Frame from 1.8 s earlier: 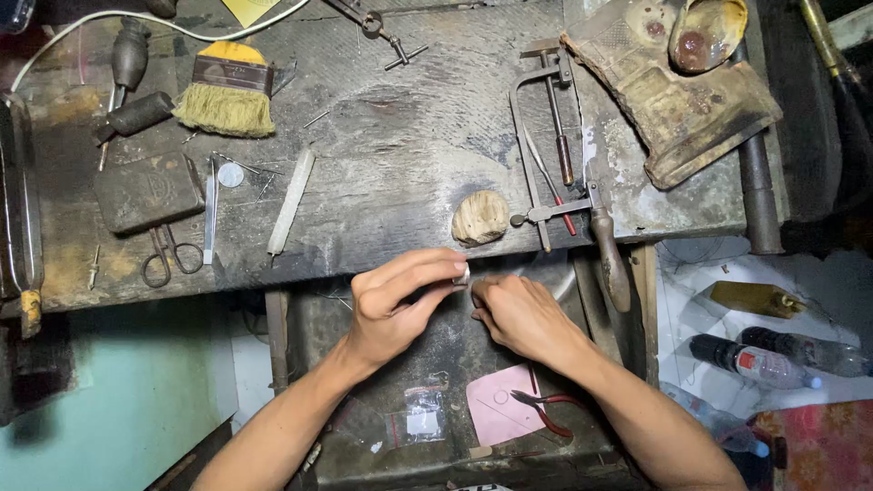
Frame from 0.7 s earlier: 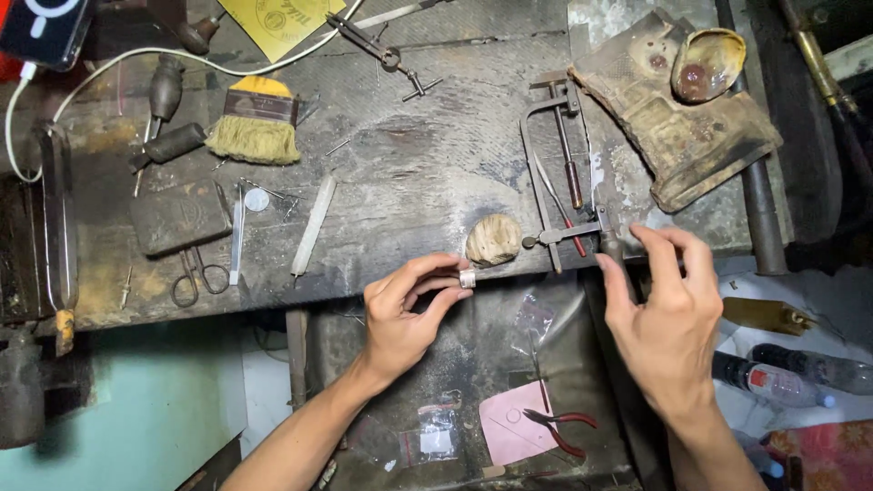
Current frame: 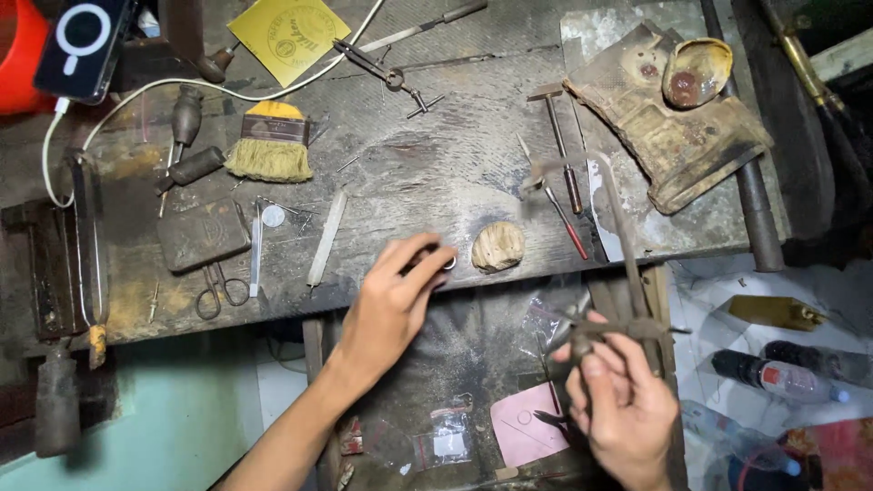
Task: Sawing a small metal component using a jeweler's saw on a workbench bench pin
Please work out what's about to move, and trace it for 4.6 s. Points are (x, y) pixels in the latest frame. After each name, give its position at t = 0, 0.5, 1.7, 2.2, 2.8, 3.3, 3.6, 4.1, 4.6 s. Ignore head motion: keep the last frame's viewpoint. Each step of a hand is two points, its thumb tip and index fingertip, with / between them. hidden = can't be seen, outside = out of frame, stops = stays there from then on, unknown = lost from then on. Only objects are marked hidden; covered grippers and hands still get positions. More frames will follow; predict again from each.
jeweler's saw: (614, 280) (525, 306) (528, 272) (482, 257) (478, 257) (469, 259) stops
small silver ring: (449, 262) (447, 261) (470, 239) stops
white wax stick: (326, 239) (355, 241) (304, 206) stops
left hand: (443, 275)/(451, 248) (351, 268)/(345, 257) (471, 247)/(469, 239) (463, 242)/(465, 241) (461, 243)/(464, 245) (456, 246)/(458, 252) stops
right hand: (585, 365)/(592, 323) (511, 386)/(524, 346) (530, 360)/(535, 331) (503, 325)/(503, 296) (497, 317)/(498, 290) (501, 318)/(492, 291) (498, 317)/(492, 289) stops

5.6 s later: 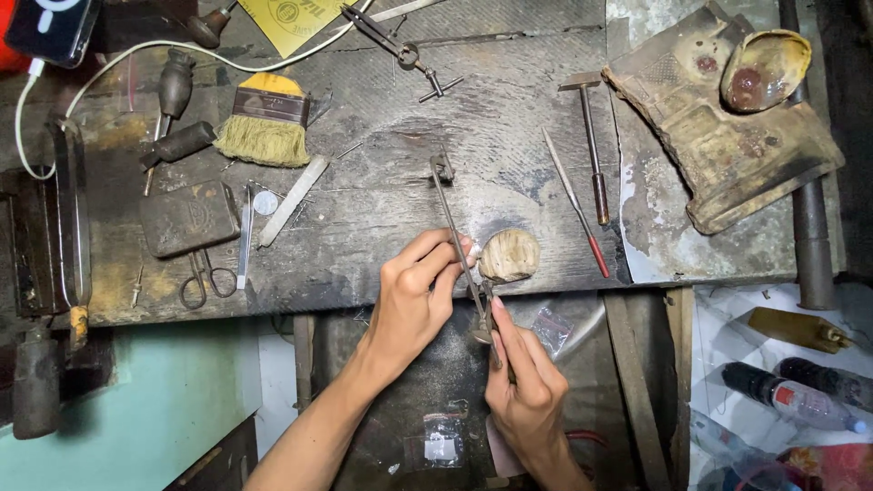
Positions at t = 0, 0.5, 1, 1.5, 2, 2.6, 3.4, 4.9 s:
jeweler's saw: (468, 273) (467, 273) (469, 274) (502, 271) (510, 265) (514, 264) (518, 265) (523, 266)
left hand: (456, 256)/(459, 267) (455, 255)/(458, 265) (459, 258)/(457, 266) (466, 259)/(467, 248) (467, 258)/(465, 253) (466, 260)/(462, 240) (469, 261)/(464, 241) (469, 260)/(466, 247)
right hand: (498, 339)/(495, 306) (498, 338)/(495, 305) (499, 338)/(496, 305) (505, 343)/(501, 340) (514, 342)/(507, 350) (515, 344)/(512, 351) (517, 343)/(513, 347) (521, 345)/(519, 336)

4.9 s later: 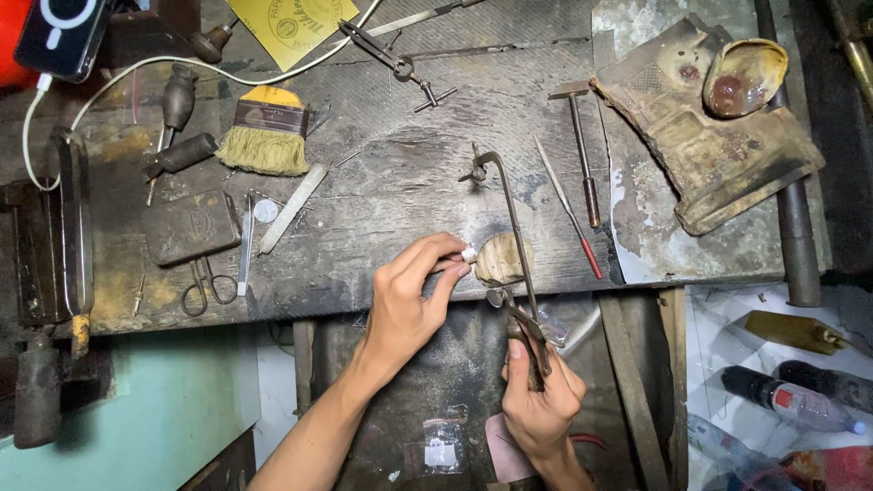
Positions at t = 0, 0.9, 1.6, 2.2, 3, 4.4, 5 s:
jeweler's saw: (518, 269) (490, 274) (486, 275) (485, 275) (475, 278) stops
right hand: (517, 347)/(516, 337) (500, 346)/(496, 361) (495, 346)/(494, 347) (492, 345)/(494, 345) (496, 346)/(495, 318) stops

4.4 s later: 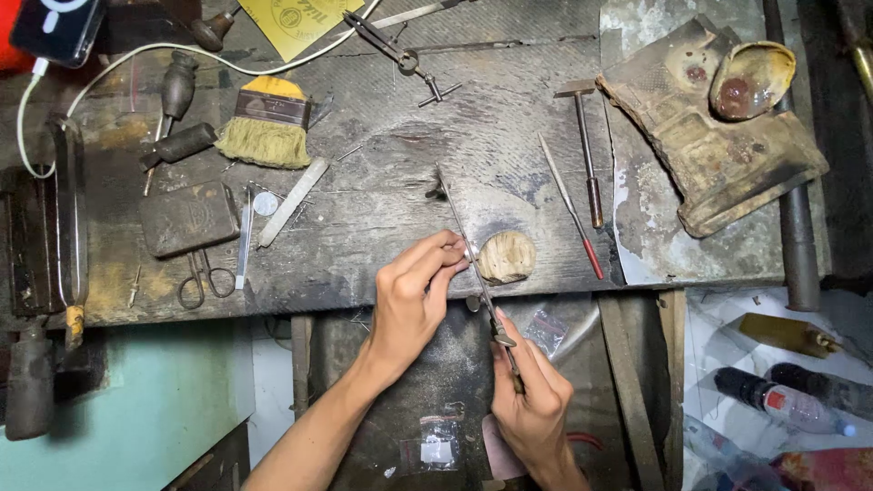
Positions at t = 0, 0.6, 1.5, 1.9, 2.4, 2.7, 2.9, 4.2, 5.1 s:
jeweler's saw: (479, 278) (479, 278) (478, 277) (481, 282) (512, 292) (519, 286) (520, 284) (524, 284) (480, 269)
right hand: (499, 347)/(501, 318) (495, 346)/(496, 317) (492, 348)/(497, 319) (491, 360)/(498, 329) (515, 375)/(518, 358) (515, 369)/(514, 373) (516, 368)/(514, 371) (521, 366)/(518, 363) (494, 340)/(499, 314)

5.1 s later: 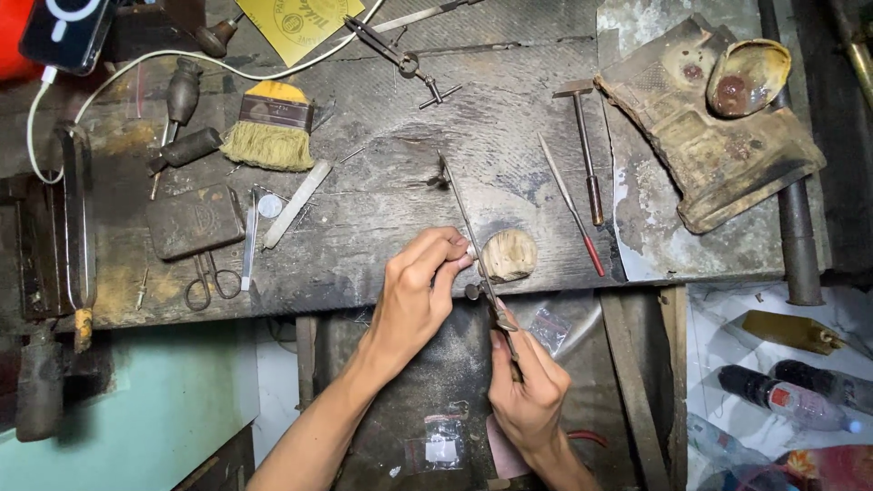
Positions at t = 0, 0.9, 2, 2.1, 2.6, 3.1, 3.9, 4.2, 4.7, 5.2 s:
jeweler's saw: (482, 267) (475, 267) (486, 265) (486, 263) (483, 259) (485, 275) (482, 273) (491, 298) (479, 270) (495, 275)
right hand: (496, 338)/(501, 312) (495, 334)/(493, 311) (499, 342)/(504, 316) (498, 340)/(503, 314) (493, 336)/(493, 325) (495, 352)/(493, 346) (493, 349)/(491, 335) (499, 376)/(502, 355) (489, 342)/(495, 313) (498, 357)/(493, 360)

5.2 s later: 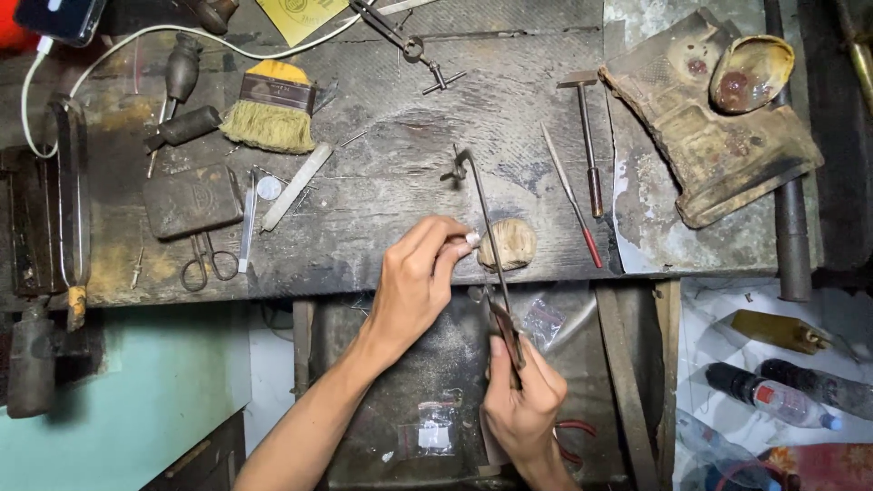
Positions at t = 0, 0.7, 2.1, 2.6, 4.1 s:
jeweler's saw: (494, 263) (500, 245) (492, 269) (495, 288) (488, 272)
left hand: (463, 240)/(465, 237) (451, 244)/(463, 243) (444, 249)/(454, 256) (448, 246)/(457, 255) (456, 244)/(464, 244)
right hand: (495, 344)/(489, 347) (492, 323)/(495, 292) (493, 351)/(496, 326) (498, 364)/(497, 362) (494, 351)/(494, 334)

